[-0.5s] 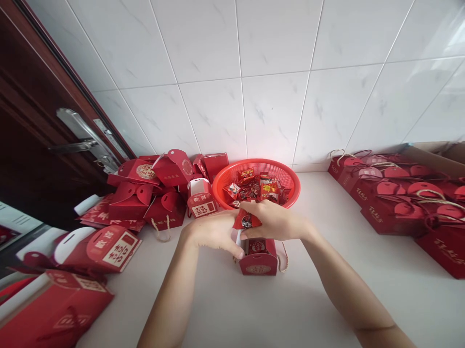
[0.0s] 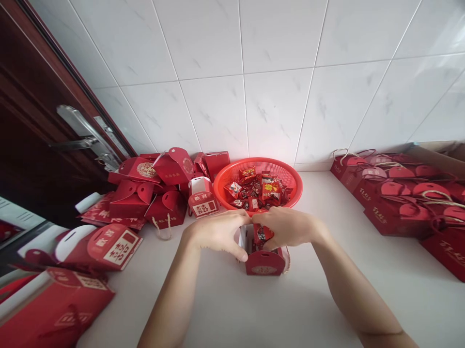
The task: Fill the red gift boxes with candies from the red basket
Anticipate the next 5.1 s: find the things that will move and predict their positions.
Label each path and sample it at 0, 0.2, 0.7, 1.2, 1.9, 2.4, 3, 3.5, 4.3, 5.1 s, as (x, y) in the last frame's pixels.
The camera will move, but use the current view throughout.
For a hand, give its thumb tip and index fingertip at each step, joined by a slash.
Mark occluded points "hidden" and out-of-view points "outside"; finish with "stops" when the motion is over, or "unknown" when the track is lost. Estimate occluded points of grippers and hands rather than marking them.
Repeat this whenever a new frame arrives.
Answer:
small red gift box with gold emblem and tan rope handles: (264, 258) (261, 254) (263, 247) (260, 246) (255, 249) (253, 250) (256, 252) (247, 259) stops
left hand: (246, 259)/(259, 228) (246, 256)/(257, 230) (249, 251)/(260, 230) (245, 247)/(253, 231) (238, 239)/(256, 215) (241, 236)/(247, 230) (262, 260)/(265, 228) (253, 249)/(262, 225) (242, 248)/(242, 234) (248, 253)/(247, 241)
right hand: (265, 248)/(257, 235) (265, 245)/(259, 235) (271, 234)/(273, 238) (263, 232)/(268, 234) (267, 232)/(256, 232) (269, 234)/(271, 245) (258, 265)/(259, 227) (259, 268)/(254, 241) (256, 261)/(251, 245) (266, 249)/(262, 241)

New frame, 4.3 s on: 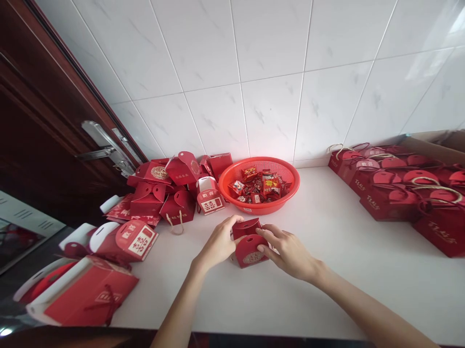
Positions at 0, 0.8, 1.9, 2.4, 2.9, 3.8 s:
small red gift box with gold emblem and tan rope handles: (250, 245) (252, 246) (272, 242) (273, 242) (273, 242) (286, 228)
left hand: (247, 235)/(246, 224) (252, 239)/(251, 230) (272, 234)/(269, 221) (260, 226)/(262, 216) (248, 236)/(250, 220) (279, 217)/(275, 188)
right hand: (259, 245)/(254, 233) (268, 236)/(264, 231) (275, 225)/(283, 226) (288, 213)/(295, 223) (291, 209)/(294, 214) (284, 202)/(293, 206)

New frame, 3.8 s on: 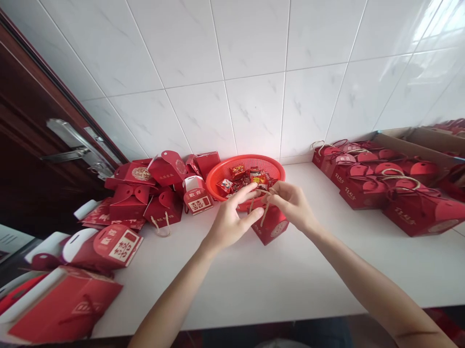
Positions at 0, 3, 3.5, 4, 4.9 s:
red gift box with double-happiness label and red cord handles: (67, 304) (67, 304) (118, 286) (150, 275) (252, 239)
left hand: (263, 211)/(259, 185) (226, 221)/(234, 219) unknown
right hand: (268, 197)/(276, 201) (307, 190)/(303, 189) (281, 233)/(279, 236) (280, 234)/(276, 237) (254, 216)/(261, 222)

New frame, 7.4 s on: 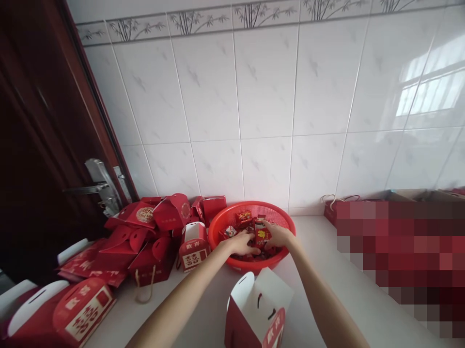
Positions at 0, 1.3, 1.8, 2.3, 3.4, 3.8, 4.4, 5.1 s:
bunch of red and gold candy packets: (262, 234) (267, 223) (259, 224) (260, 222) (259, 223) (266, 226) stops
left hand: (261, 255)/(258, 240) (249, 231)/(254, 231) (252, 226)/(255, 222) (256, 226)/(256, 223) (247, 223)/(255, 223) (243, 229)/(249, 235) (241, 254)/(247, 249) (247, 243)/(252, 235)
right hand: (266, 248)/(260, 221) (270, 229)/(266, 214) (258, 228)/(257, 228) (262, 223)/(262, 220) (261, 226)/(260, 220) (265, 224)/(262, 223) (262, 224)/(262, 224) (262, 220)/(263, 223)

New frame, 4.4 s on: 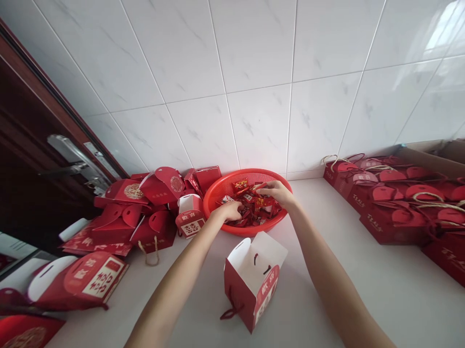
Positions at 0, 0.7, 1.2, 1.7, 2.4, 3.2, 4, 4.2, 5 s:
bunch of red and gold candy packets: (260, 194) (262, 193) (263, 191) (264, 189) (262, 191) (264, 186) (265, 181) (266, 181) (267, 183)
left hand: (237, 219)/(243, 215) (243, 210)/(247, 202) (241, 207)/(248, 202) (244, 198)/(252, 199) (254, 201)/(252, 198) (258, 179)/(260, 185) (253, 183)/(255, 176) (254, 185)/(255, 173) (262, 189)/(262, 182)
right hand: (256, 191)/(256, 192) (256, 188)/(257, 190) (256, 184)/(259, 188) (263, 183)/(263, 181) (262, 183)/(263, 181) (261, 187)/(264, 181) (267, 180)/(267, 177) (267, 180)/(266, 177) (266, 177)/(268, 177)

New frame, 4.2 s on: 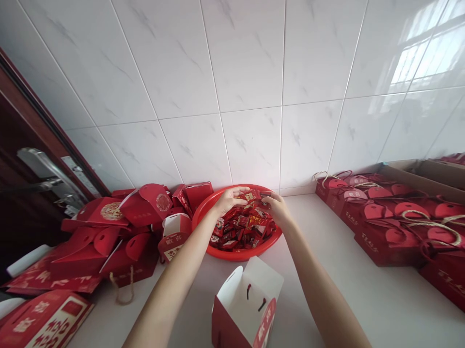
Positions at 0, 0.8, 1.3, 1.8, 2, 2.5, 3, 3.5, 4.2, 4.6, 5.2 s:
bunch of red and gold candy packets: (260, 199) (261, 202) (266, 198) (269, 197) (272, 195) (272, 197) (271, 196) (271, 196) (266, 199) (273, 195) (273, 195)
left hand: (247, 203)/(249, 190) (256, 208)/(256, 200) (261, 201)/(262, 205) (255, 224)/(260, 211) (235, 204)/(238, 198) (259, 218)/(254, 217) (251, 222)/(257, 219) (252, 224)/(254, 221) (257, 204)/(249, 204) (259, 217)/(259, 208) (250, 229)/(258, 225)
right hand: (261, 199)/(260, 195) (260, 195)/(261, 195) (262, 193)/(264, 193) (267, 192)/(271, 191) (268, 191)/(273, 191) (268, 192)/(272, 192) (267, 192)/(272, 192) (267, 193)/(271, 191) (262, 195)/(266, 193) (269, 190)/(273, 190) (270, 190)/(272, 190)

